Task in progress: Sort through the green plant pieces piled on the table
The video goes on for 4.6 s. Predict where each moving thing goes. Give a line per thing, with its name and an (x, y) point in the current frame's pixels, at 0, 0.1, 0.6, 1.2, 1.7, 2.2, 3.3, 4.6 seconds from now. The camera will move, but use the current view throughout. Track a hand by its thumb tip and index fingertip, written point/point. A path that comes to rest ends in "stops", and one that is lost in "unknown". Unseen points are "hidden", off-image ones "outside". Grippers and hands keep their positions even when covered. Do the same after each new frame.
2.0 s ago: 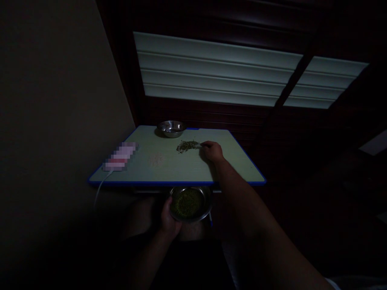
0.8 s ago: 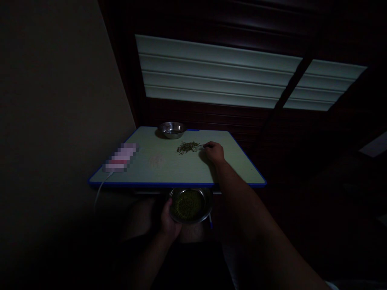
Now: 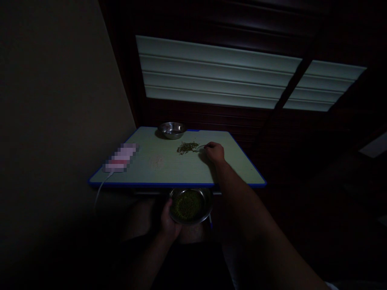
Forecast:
clear plastic semicircular scraper: (200, 147) (200, 147) (199, 148) (198, 148) (199, 147) (199, 148) (193, 157) (189, 178)
right hand: (206, 148)/(203, 148) (206, 148)/(203, 148) (205, 148)/(203, 148) (205, 149)/(201, 148) (205, 149)/(202, 148) (204, 149)/(202, 149) (196, 158)/(197, 157) (193, 180)/(190, 175)

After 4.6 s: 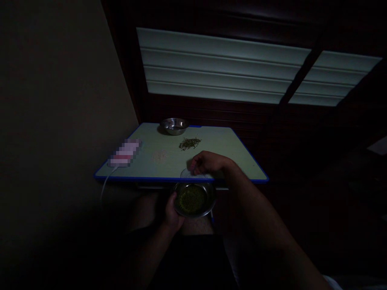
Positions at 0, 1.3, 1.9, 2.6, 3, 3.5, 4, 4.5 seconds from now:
clear plastic semicircular scraper: (192, 173) (201, 143) (199, 146) (204, 142) (200, 144) (197, 146) (207, 148) (204, 146)
right hand: (195, 175)/(192, 170) (204, 145)/(201, 143) (202, 146)/(199, 146) (210, 143)/(207, 142) (203, 145)/(201, 144) (202, 146)/(199, 147) (211, 146)/(210, 146) (207, 145)/(208, 146)

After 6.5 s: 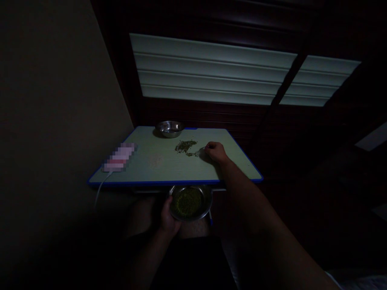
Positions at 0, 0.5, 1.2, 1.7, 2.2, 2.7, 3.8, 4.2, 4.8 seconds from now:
clear plastic semicircular scraper: (202, 151) (202, 152) (201, 152) (201, 152) (200, 149) (200, 150) (200, 153) (201, 153) (194, 159)
right hand: (206, 150)/(205, 151) (205, 150)/(205, 150) (204, 150)/(204, 151) (203, 151)/(204, 151) (206, 148)/(204, 148) (205, 149)/(204, 149) (203, 151)/(203, 151) (203, 151)/(204, 152) (197, 159)/(200, 160)

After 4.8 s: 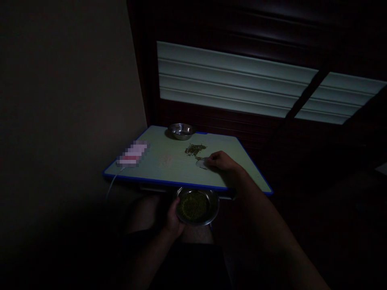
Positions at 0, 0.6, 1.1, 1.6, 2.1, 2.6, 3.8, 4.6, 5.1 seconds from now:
clear plastic semicircular scraper: (203, 164) (196, 176) (194, 180) (204, 154) (207, 153) (206, 156) (205, 154) (203, 154) (200, 157)
right hand: (206, 164)/(209, 165) (199, 177)/(204, 178) (199, 181)/(203, 181) (208, 154)/(210, 154) (212, 155)/(211, 155) (211, 156)/(210, 157) (210, 156)/(209, 156) (207, 157)/(207, 157) (205, 158)/(204, 159)

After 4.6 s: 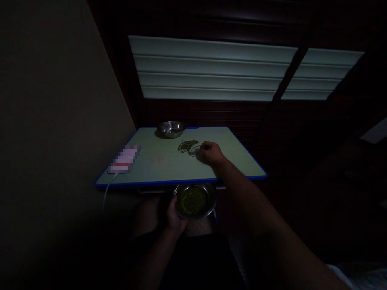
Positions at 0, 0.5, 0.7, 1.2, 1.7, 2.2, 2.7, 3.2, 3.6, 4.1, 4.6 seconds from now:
clear plastic semicircular scraper: (196, 149) (194, 153) (193, 154) (191, 155) (189, 160) (188, 172) (189, 174) (189, 174) (199, 149) (203, 147) (202, 148)
right hand: (200, 151)/(200, 152) (198, 153)/(198, 154) (196, 155)/(197, 155) (196, 154)/(195, 153) (193, 161)/(190, 154) (194, 172)/(189, 164) (195, 175)/(190, 168) (195, 175)/(191, 166) (203, 145)/(204, 147) (208, 149)/(206, 147) (207, 148)/(206, 148)

